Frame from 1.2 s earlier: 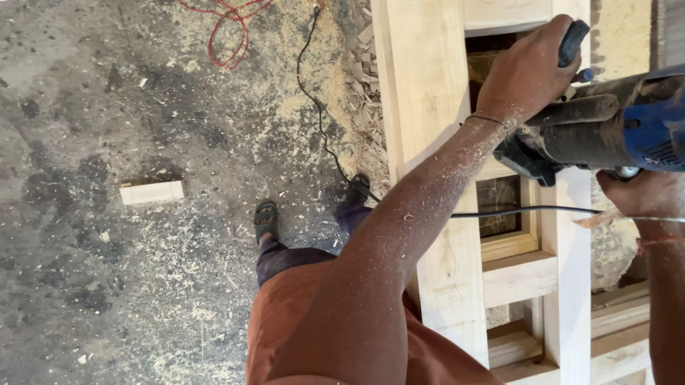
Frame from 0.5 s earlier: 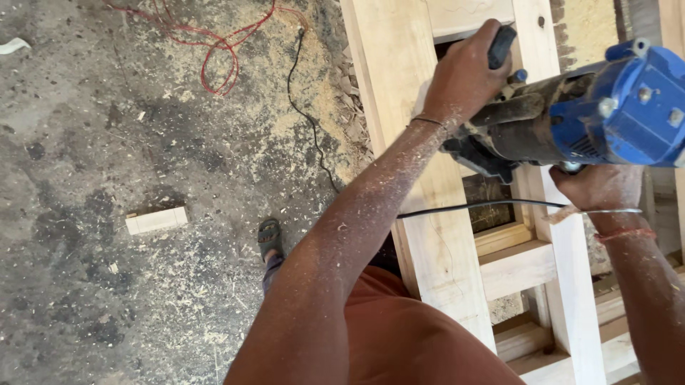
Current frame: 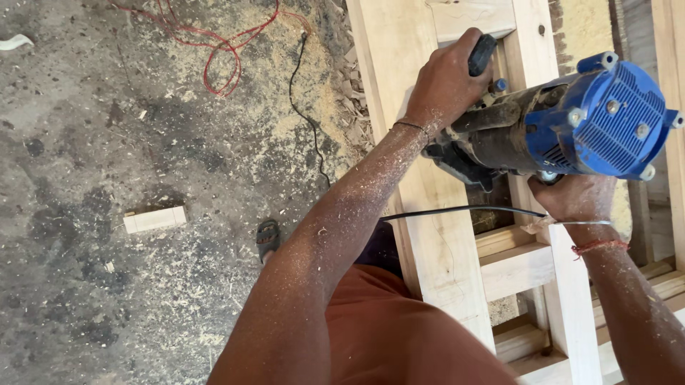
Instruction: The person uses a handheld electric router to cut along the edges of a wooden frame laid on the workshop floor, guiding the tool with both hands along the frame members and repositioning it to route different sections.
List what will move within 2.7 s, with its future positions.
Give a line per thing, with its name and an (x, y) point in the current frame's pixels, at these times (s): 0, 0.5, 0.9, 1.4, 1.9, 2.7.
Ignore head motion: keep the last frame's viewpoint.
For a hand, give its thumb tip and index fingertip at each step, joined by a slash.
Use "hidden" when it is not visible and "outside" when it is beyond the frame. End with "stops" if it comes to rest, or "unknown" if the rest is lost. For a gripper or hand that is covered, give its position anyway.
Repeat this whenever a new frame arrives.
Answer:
blue and black electric router: (530, 130) (534, 132) (536, 136) (523, 146) (525, 153) (538, 146)
left hand: (489, 62)/(482, 39) (495, 63)/(485, 34) (499, 65)/(490, 39) (494, 70)/(488, 52) (499, 71)/(494, 53) (507, 66)/(503, 34)
right hand: (531, 177)/(555, 144) (530, 180)/(551, 152) (529, 185)/(552, 156) (519, 194)/(540, 170) (519, 199)/(537, 178) (523, 198)/(555, 174)

